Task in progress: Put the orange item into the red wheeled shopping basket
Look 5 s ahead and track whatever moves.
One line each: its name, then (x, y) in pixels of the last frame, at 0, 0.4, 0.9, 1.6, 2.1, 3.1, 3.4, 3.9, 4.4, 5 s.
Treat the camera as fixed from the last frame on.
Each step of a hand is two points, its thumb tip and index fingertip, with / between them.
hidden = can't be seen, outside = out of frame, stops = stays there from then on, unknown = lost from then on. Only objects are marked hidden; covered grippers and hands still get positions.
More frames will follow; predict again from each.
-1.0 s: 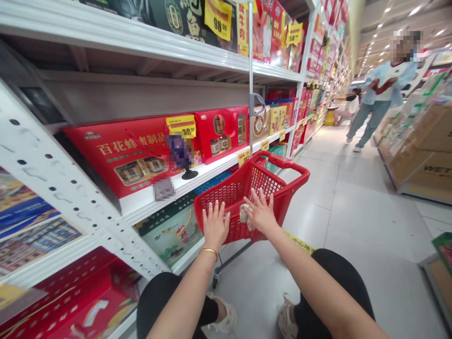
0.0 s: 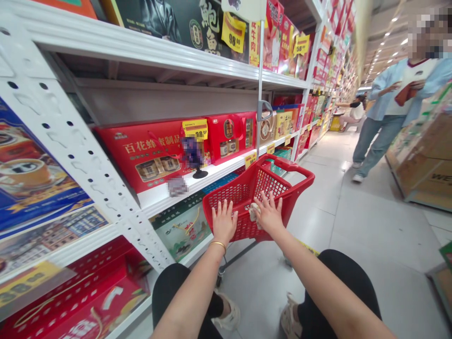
white patterned cloth: (254, 213) (247, 217) (252, 210) (248, 215) (263, 205) (268, 197) (269, 196) (292, 202) (324, 198) (382, 190)
orange cloth: (406, 94) (406, 94) (406, 94) (406, 94) (406, 94) (406, 94) (406, 94) (406, 94) (286, 165) (262, 167)
left hand: (236, 212)/(232, 202) (236, 213)/(232, 202) (236, 213)/(232, 202) (235, 216)/(231, 203) (182, 196)/(178, 191) (194, 202)/(193, 195) (199, 203)/(198, 197) (230, 202)/(232, 197) (285, 198)/(283, 182) (261, 183)/(264, 185)
right hand: (254, 209)/(255, 198) (246, 215)/(245, 204) (253, 207)/(253, 199) (249, 215)/(244, 205) (265, 200)/(262, 196) (268, 200)/(269, 188) (270, 192)/(279, 187) (297, 201)/(301, 199) (325, 194)/(319, 188) (295, 196)/(294, 195)

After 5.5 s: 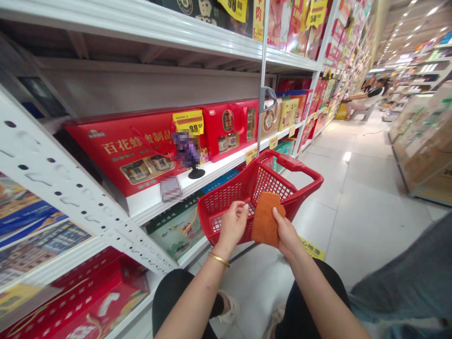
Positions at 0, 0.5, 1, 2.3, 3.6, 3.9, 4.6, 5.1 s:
orange cloth: (268, 219) (271, 208) (242, 216) (250, 219) (243, 224) (246, 229) (266, 234) (264, 240)
left hand: (246, 205)/(246, 205) (226, 214)/(221, 206) (227, 214)/(220, 205) (230, 216)/(224, 209) (232, 217)/(227, 206) (233, 218)/(228, 207) (235, 227)/(233, 213) unknown
right hand: (271, 206)/(265, 208) (265, 203)/(269, 199) (243, 222)/(246, 201) (249, 232)/(251, 231) (239, 220)/(244, 200) (237, 214)/(245, 195) (254, 217)/(256, 206) (250, 222)/(257, 202)

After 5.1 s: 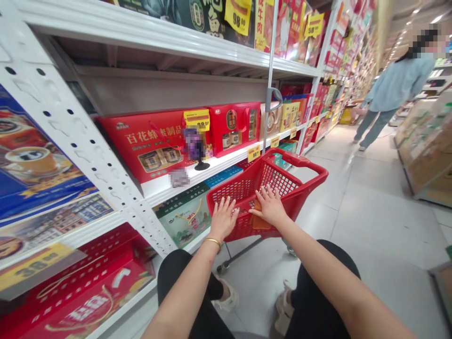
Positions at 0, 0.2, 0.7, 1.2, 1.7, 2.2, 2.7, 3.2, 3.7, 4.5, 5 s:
orange cloth: (261, 218) (255, 220) (254, 215) (264, 211) (253, 216) (253, 214) (258, 212) (254, 213) (253, 210) (253, 207) (256, 204)
right hand: (250, 207)/(257, 191) (245, 204)/(253, 196) (243, 202)/(252, 197) (254, 197)/(259, 191) (244, 200)/(255, 185) (245, 200)/(252, 190) (250, 197)/(255, 191) (243, 201)/(246, 191) (242, 198)/(244, 192) (247, 192)/(247, 188) (255, 185)/(259, 178)

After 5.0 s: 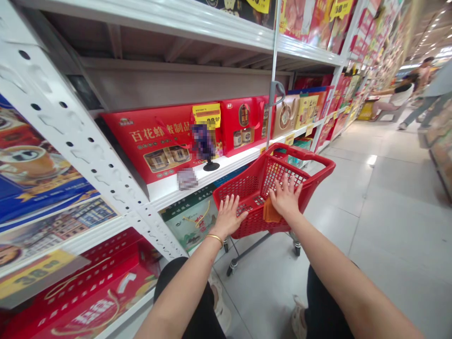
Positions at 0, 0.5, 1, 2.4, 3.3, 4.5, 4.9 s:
orange cloth: (271, 211) (269, 212) (262, 218) (261, 219) (274, 209) (265, 216) (276, 207)
right hand: (270, 190)/(275, 181) (266, 195)/(269, 186) (256, 201)/(262, 184) (254, 202)/(255, 191) (272, 190)/(276, 182) (262, 199)/(261, 188) (278, 189)/(279, 180)

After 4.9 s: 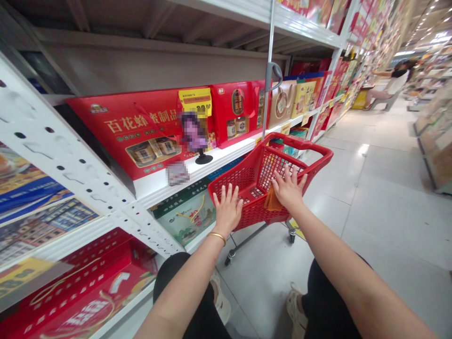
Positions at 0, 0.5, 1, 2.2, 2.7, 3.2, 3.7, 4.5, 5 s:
orange cloth: (273, 200) (265, 206) (262, 210) (271, 206) (272, 202) (271, 201) (272, 203) (270, 205) (254, 209)
right hand: (274, 182)/(275, 172) (262, 187)/(262, 178) (256, 193)/(255, 184) (268, 190)/(270, 179) (270, 189)/(272, 180) (269, 189)/(272, 182) (270, 190)/(272, 182) (268, 190)/(268, 182) (249, 198)/(258, 180)

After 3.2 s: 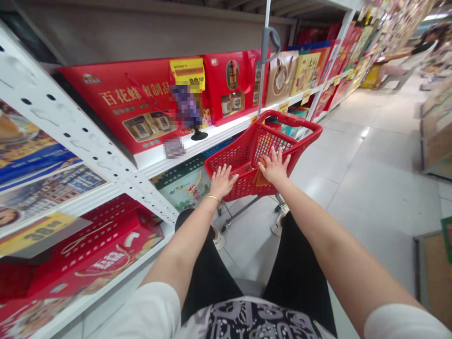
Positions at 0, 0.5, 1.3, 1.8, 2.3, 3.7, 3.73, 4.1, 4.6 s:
orange cloth: (261, 175) (262, 177) (260, 179) (245, 182) (243, 185) (248, 179) (246, 180) (249, 173) (254, 181)
right hand: (260, 165)/(263, 159) (260, 166)/(263, 159) (258, 165)/(259, 158) (241, 173)/(249, 157) (242, 172)/(240, 164) (246, 170)/(252, 157) (245, 171)/(249, 158) (243, 170)/(256, 155) (251, 167)/(252, 159)

